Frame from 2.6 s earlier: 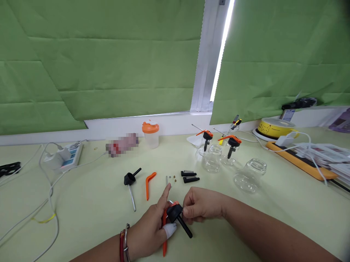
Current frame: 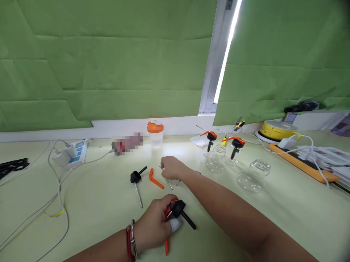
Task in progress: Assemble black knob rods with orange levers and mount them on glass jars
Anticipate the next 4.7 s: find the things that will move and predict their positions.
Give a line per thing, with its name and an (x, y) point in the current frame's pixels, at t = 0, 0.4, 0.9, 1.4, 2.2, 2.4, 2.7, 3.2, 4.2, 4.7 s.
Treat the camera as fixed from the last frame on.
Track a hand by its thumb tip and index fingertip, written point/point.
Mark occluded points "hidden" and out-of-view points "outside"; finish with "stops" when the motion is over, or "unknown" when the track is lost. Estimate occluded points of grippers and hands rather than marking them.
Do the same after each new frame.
black knob with metal rod: (178, 208) (170, 198) (183, 184) (178, 190) (177, 192) (173, 195) (172, 200) (112, 173) (117, 178) (109, 185)
bent orange lever: (167, 229) (163, 222) (165, 216) (128, 183) (139, 188) (142, 189) stops
left hand: (178, 223)/(181, 212) (171, 209)/(173, 199) (171, 201)/(173, 198) (130, 167)/(129, 170) (158, 190)/(164, 180) (173, 217)/(177, 184) (175, 215)/(181, 183) (120, 170)/(117, 169) (122, 170)/(116, 161) (152, 183)/(152, 167)
right hand: (168, 174)/(164, 169) (162, 178)/(164, 178) (180, 178)/(182, 187) (172, 199)/(175, 186) (168, 205)/(173, 193) (166, 210)/(169, 192) (171, 211)/(171, 186) (223, 168)/(224, 156) (248, 170)/(274, 155) (197, 197)/(190, 188)

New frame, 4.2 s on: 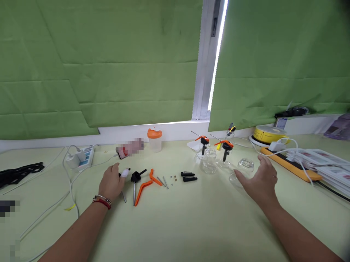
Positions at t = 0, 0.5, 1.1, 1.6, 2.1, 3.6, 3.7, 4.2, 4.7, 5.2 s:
black knob with metal rod: (136, 177) (136, 177) (136, 177) (134, 178) (135, 172) (162, 190) (161, 190) (162, 194) (161, 190) (162, 191)
left hand: (125, 171)/(120, 163) (151, 181)/(151, 168) (134, 180)/(141, 169) (136, 181)/(140, 172) (141, 175)/(143, 164) unknown
right hand: (235, 170)/(257, 156) (190, 194)/(184, 187) (178, 179)/(176, 183) (179, 180)/(177, 184) (182, 184)/(183, 184) (188, 184)/(189, 184) (188, 184)/(189, 184) (188, 185)/(189, 184) (188, 185)/(188, 185) (187, 182)/(190, 189)

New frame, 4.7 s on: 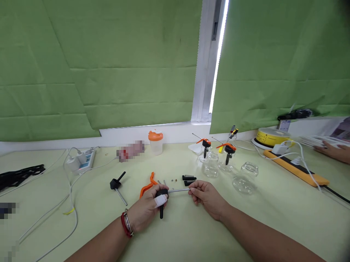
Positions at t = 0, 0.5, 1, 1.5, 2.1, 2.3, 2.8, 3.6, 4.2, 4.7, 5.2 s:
right hand: (190, 189)/(190, 189) (189, 186)/(192, 193) (190, 188)/(193, 195) (190, 186)/(193, 194) (189, 192)/(191, 191) (189, 192)/(190, 190) (189, 191)/(190, 190) (190, 187)/(190, 189) (190, 188)/(190, 190) (190, 185)/(192, 196) (190, 186)/(192, 190)

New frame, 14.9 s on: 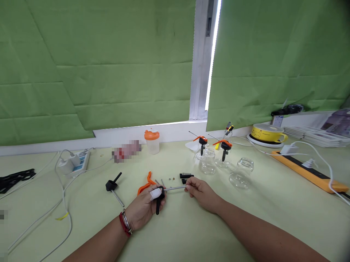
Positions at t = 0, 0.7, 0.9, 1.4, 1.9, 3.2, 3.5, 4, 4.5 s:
black knob with metal rod: (110, 186) (110, 186) (110, 186) (110, 186) (110, 186) (100, 190) (113, 178) (154, 196) (157, 201)
black knob with metal rod: (160, 193) (160, 195) (161, 195) (138, 178) (129, 186) (124, 189) stops
left hand: (163, 189)/(165, 189) (164, 191)/(167, 189) (165, 191)/(169, 187) (145, 178)/(145, 172) (131, 180)/(129, 182) (108, 187)/(104, 189) (117, 179)/(124, 169) (163, 201)/(161, 192) (162, 208)/(167, 201)
right hand: (187, 186)/(187, 190) (188, 187)/(188, 190) (189, 187)/(188, 191) (187, 185)/(185, 187) (187, 186)/(186, 189) (178, 179)/(177, 183) (185, 183)/(184, 187) (186, 191)/(188, 190) (186, 191)/(188, 190)

